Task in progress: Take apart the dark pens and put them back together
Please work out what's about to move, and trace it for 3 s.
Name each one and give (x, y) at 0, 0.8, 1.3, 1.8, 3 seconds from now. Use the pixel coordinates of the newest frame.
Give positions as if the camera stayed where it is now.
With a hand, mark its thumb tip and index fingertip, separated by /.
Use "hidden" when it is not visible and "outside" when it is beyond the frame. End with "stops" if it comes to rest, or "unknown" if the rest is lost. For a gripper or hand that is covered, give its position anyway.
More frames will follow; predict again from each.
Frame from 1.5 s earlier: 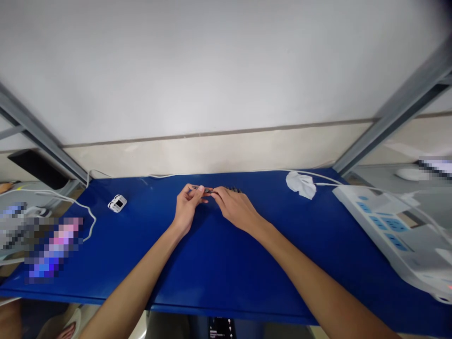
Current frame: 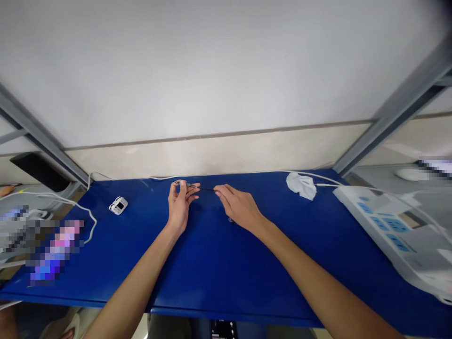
dark pen with grey bands: (189, 186) (210, 193) stops
left hand: (185, 181)/(186, 183) (208, 194)/(205, 181) (206, 193)/(203, 183) (205, 193)/(201, 181) (206, 194)/(206, 190)

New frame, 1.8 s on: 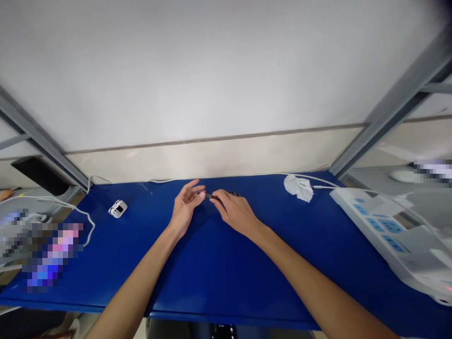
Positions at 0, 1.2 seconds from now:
left hand: (204, 195)/(200, 183) (204, 197)/(204, 192)

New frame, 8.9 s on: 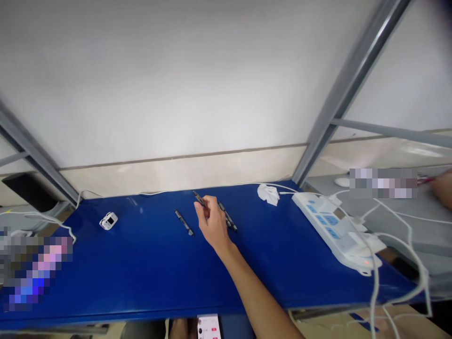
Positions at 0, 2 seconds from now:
right hand: (199, 204)/(200, 203) (205, 198)/(208, 198)

